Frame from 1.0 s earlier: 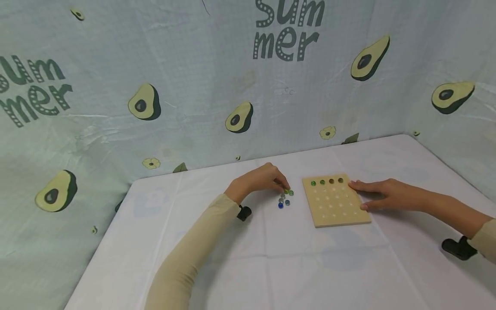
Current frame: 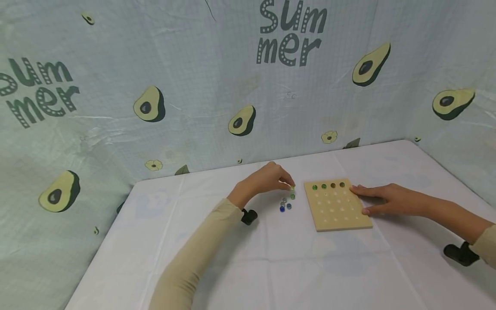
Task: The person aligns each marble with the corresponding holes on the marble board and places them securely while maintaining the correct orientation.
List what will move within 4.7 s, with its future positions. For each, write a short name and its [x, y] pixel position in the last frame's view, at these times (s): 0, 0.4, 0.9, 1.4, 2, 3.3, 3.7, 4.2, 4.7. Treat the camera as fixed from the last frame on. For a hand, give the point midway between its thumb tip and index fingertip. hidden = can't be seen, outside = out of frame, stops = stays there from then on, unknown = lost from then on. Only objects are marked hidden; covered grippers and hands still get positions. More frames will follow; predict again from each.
yellow-green glass marble: [292, 189] [295, 186] [301, 187] [306, 189] [310, 190] [313, 193] [315, 193] stops
left hand: [289, 189] [292, 187] [298, 188] [303, 190] [308, 192] [310, 195] [312, 194] stops

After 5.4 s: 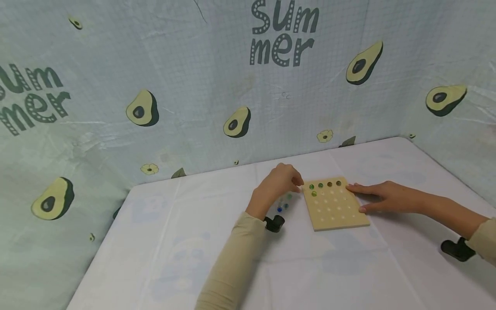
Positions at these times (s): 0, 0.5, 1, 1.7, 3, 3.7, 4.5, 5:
green glass marble: [290, 195] [290, 195] [290, 197] [292, 196] [275, 189] [279, 187] [288, 186] [297, 186]
left hand: [298, 190] [286, 192] [288, 197] [289, 197] [272, 191] [276, 189] [286, 188] [295, 188]

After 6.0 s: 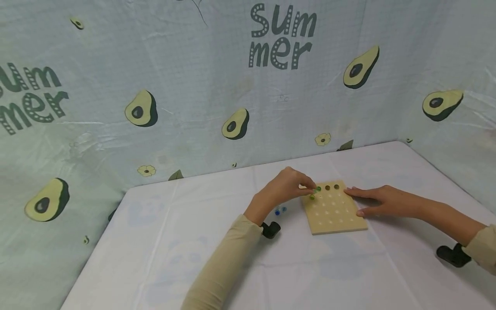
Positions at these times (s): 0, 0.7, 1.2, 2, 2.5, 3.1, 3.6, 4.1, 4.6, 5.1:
left hand: [311, 192] [315, 190] [317, 193] [318, 193] [319, 195] [317, 192] [286, 193] [277, 203] stops

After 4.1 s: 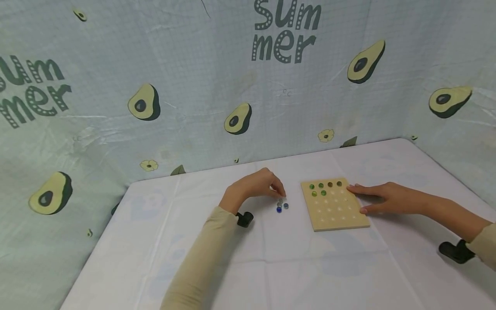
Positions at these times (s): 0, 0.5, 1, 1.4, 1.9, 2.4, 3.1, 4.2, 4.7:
pale amber clear marble: [281, 200] [281, 199] [281, 199] [281, 199] [280, 193] [282, 191] [285, 188] [300, 187] [306, 187]
left hand: [279, 198] [277, 201] [277, 201] [277, 201] [276, 195] [279, 193] [280, 191] [296, 189] [302, 189]

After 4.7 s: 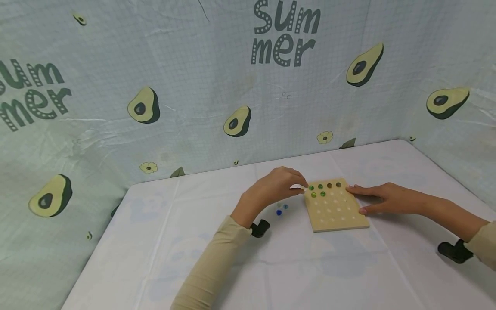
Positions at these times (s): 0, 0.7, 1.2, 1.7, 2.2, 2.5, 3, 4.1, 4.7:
pale amber clear marble: [305, 189] [316, 194] [318, 193] [324, 194] [328, 193] [329, 192] [331, 190] stops
left hand: [302, 191] [312, 197] [315, 196] [320, 197] [323, 197] [326, 195] [328, 193] [334, 190] [333, 189]

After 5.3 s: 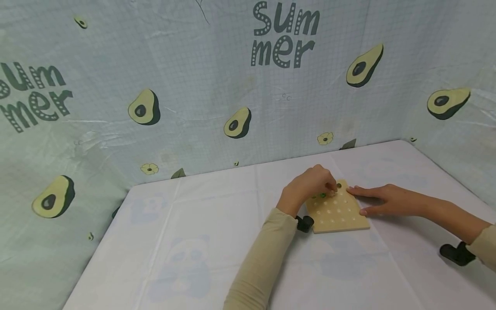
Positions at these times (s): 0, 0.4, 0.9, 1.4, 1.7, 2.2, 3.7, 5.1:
clear gray glass marble: hidden hidden [279, 206] [280, 207] [280, 207] [280, 206] [286, 197] [302, 196]
left hand: [332, 193] [327, 191] [284, 192] [276, 207] [277, 208] [277, 207] [282, 199] [299, 196]

